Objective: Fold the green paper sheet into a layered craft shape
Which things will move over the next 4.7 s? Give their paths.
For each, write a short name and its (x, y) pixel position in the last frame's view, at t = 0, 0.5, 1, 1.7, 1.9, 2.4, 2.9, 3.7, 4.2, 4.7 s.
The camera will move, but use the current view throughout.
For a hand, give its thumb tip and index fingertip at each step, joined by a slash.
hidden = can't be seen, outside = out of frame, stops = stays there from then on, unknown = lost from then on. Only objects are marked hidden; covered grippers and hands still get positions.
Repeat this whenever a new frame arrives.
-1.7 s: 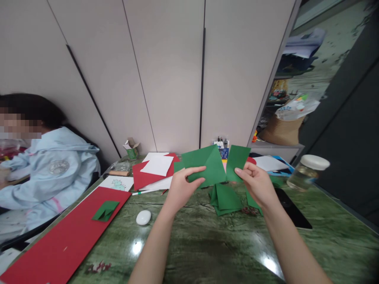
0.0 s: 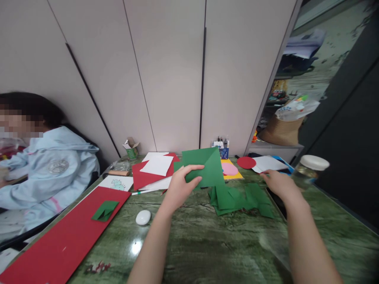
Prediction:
green paper square with diagonal crease: (203, 167) (215, 176) (225, 196) (233, 202) stops
large green paper sheet: (178, 167) (178, 167) (178, 167) (178, 167) (178, 167) (200, 181) (201, 188) hidden hidden hidden
left hand: (199, 178)/(204, 168) (210, 186)/(216, 177) (221, 199)/(224, 192) (211, 189)/(209, 181) (191, 186)/(186, 175) (182, 176)/(177, 173) (180, 175)/(176, 172) (194, 195)/(196, 190) (199, 192)/(210, 191) (210, 200)/(210, 192)
right hand: (261, 175)/(262, 176) (234, 171)/(229, 166) unknown

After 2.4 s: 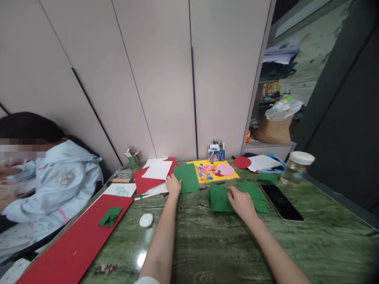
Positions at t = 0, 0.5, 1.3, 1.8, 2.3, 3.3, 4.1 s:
large green paper sheet: (187, 178) (187, 180) (204, 209) (202, 196) (199, 196) (207, 201) (209, 201)
left hand: (179, 178)/(175, 175) (177, 177)/(173, 175) (186, 193)/(189, 188) (191, 190)/(201, 188) (200, 196)/(201, 189) (208, 204)/(210, 195) (209, 203)/(211, 197)
right hand: (230, 194)/(229, 190) (229, 198)/(227, 195) (219, 197)/(218, 188) (218, 206)/(212, 187) (203, 220)/(200, 194) (218, 192)/(222, 196) (220, 190)/(223, 195)

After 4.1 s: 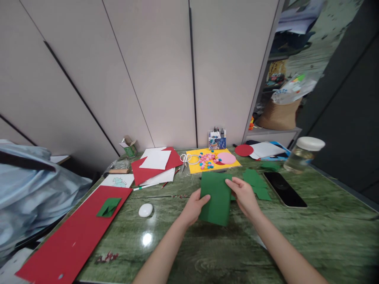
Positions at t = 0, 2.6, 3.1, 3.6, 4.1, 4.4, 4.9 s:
left hand: (212, 196)/(214, 189) (206, 200)/(209, 189) (202, 202)/(205, 190) (203, 202)/(205, 189) stops

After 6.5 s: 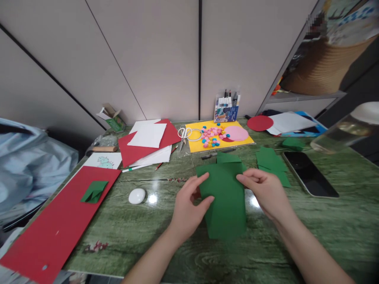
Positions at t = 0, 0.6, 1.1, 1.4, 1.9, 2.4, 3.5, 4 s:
left hand: (210, 198)/(209, 175) (213, 203)/(216, 182) (212, 203)/(213, 182) (212, 202)/(212, 181) (215, 203)/(215, 183) (214, 203)/(215, 183) (214, 204)/(217, 185) (214, 201)/(214, 180)
right hand: (236, 176)/(240, 181) (245, 174)/(248, 182) (245, 175)/(247, 183) (246, 176)/(247, 181) (252, 174)/(250, 180) (252, 175)/(248, 179) (248, 177)/(252, 187) (240, 181)/(247, 189)

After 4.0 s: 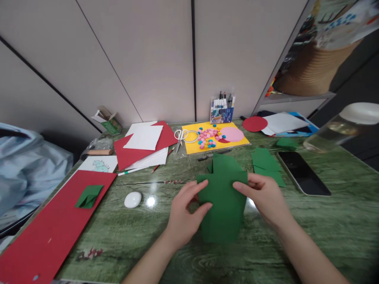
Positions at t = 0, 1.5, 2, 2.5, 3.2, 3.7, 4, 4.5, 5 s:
left hand: (209, 204)/(208, 182) (203, 196)/(205, 181) (207, 202)/(211, 188) (206, 202)/(210, 188) (206, 202)/(205, 184) (205, 202)/(205, 183) (206, 204)/(203, 181) (208, 206)/(201, 177) (208, 205)/(206, 177)
right hand: (233, 183)/(241, 190) (229, 182)/(244, 191) (239, 175)/(241, 180) (240, 174)/(241, 180) (242, 175)/(243, 180) (242, 176)/(244, 180) (243, 177)/(244, 181) (244, 177)/(245, 182) (243, 174)/(241, 176)

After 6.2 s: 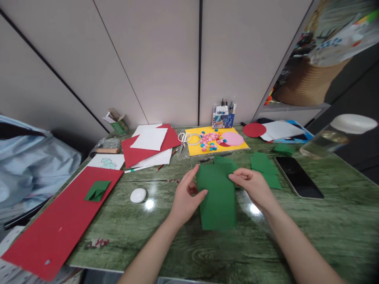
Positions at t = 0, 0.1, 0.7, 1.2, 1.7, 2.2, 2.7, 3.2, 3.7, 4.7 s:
large green paper sheet: (217, 196) (217, 196) (216, 194) (215, 192) (217, 192) (215, 189) (215, 187) (213, 184) (213, 181) (211, 174)
left hand: (205, 191)/(198, 166) (205, 191)/(198, 166) (204, 188)/(195, 165) (204, 189)/(203, 172) (205, 191)/(202, 170) (205, 191)/(201, 168) (203, 189)/(198, 167) (203, 187)/(204, 175) (205, 191)/(202, 168) (204, 191)/(203, 170)

